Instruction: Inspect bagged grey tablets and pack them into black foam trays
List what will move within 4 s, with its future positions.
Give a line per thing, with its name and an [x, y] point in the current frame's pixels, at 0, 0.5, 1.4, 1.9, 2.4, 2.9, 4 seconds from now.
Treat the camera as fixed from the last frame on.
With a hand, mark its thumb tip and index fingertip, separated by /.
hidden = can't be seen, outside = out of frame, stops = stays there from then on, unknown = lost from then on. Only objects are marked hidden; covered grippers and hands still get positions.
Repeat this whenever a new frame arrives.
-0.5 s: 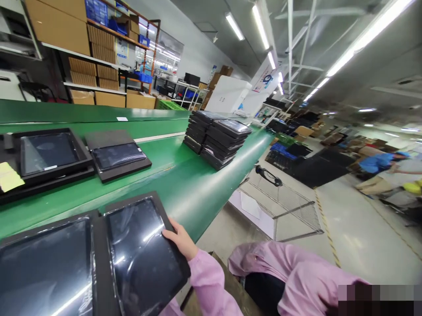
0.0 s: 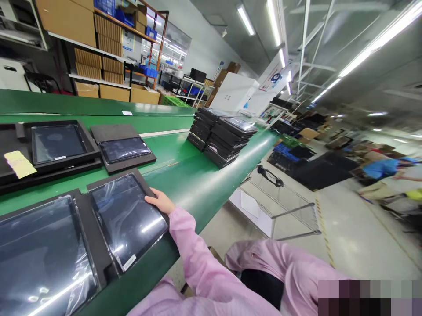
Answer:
black foam tray: [91, 235] [100, 230] [101, 227] stops
bagged grey tablet: [41, 262] [44, 256] [40, 252] [34, 251] [38, 248] [38, 248] hidden
bagged grey tablet: [128, 218] [134, 211] [130, 207] [130, 207] [130, 207] [130, 207] [130, 210]
right hand: [144, 197]/[142, 191] [148, 194]/[149, 187] outside unknown

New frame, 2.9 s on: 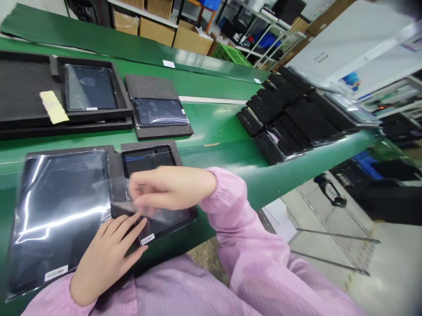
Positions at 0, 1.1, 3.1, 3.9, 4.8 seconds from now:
bagged grey tablet: [63, 212] hidden [60, 215] [62, 214] [69, 203]
bagged grey tablet: [157, 191] [155, 190] [12, 262] outside [20, 259]
right hand: [134, 197]/[139, 197] [164, 191]/[178, 182] outside/[5, 219] unknown

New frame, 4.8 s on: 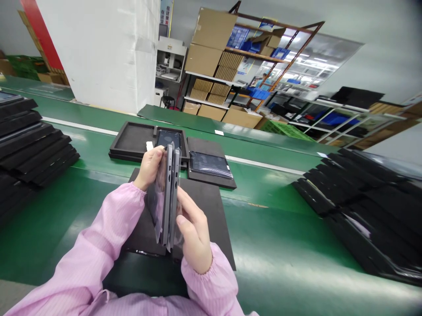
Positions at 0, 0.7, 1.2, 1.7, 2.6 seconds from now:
bagged grey tablet: [165, 195] [163, 213] [163, 218] [156, 194] [153, 175]
bagged grey tablet: [174, 197] [171, 213] [177, 220] [164, 192] [159, 175]
left hand: [161, 148]/[161, 163] [156, 161]/[175, 163] [148, 158]/[154, 150] [142, 136]/[152, 149] [153, 120]/[162, 134]
right hand: [176, 212]/[173, 181] [157, 238]/[165, 193] [159, 239]/[164, 194] [160, 240]/[158, 201] [156, 224]/[152, 191]

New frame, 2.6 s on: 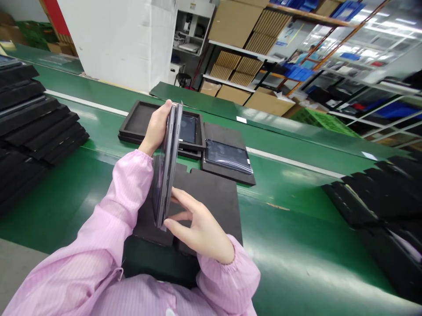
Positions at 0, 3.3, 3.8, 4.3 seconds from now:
bagged grey tablet: [165, 167] [182, 205] [205, 229] [175, 198]
bagged grey tablet: [173, 167] [193, 208] [227, 236] [184, 200]
left hand: [170, 97]/[180, 117] [182, 147]/[197, 149] [196, 173]/[203, 157] [172, 123]/[183, 136]

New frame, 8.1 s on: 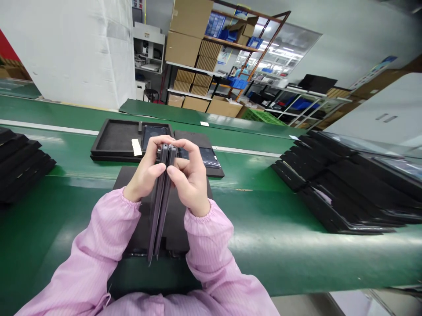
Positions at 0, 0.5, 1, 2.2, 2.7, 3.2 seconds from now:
bagged grey tablet: [157, 202] [154, 204] [152, 185] [152, 188] [147, 188] [133, 191]
bagged grey tablet: [165, 202] [163, 203] hidden hidden hidden [167, 193]
left hand: [166, 168]/[171, 144] [163, 170]/[168, 150] [135, 213]/[141, 200] [137, 215]/[139, 201] [137, 209]/[137, 196] [131, 200]/[129, 200]
right hand: [168, 167]/[171, 145] [171, 169]/[177, 150] [168, 171]/[166, 177] [75, 292]/[89, 287] [170, 188]/[172, 185] [186, 199]/[184, 198]

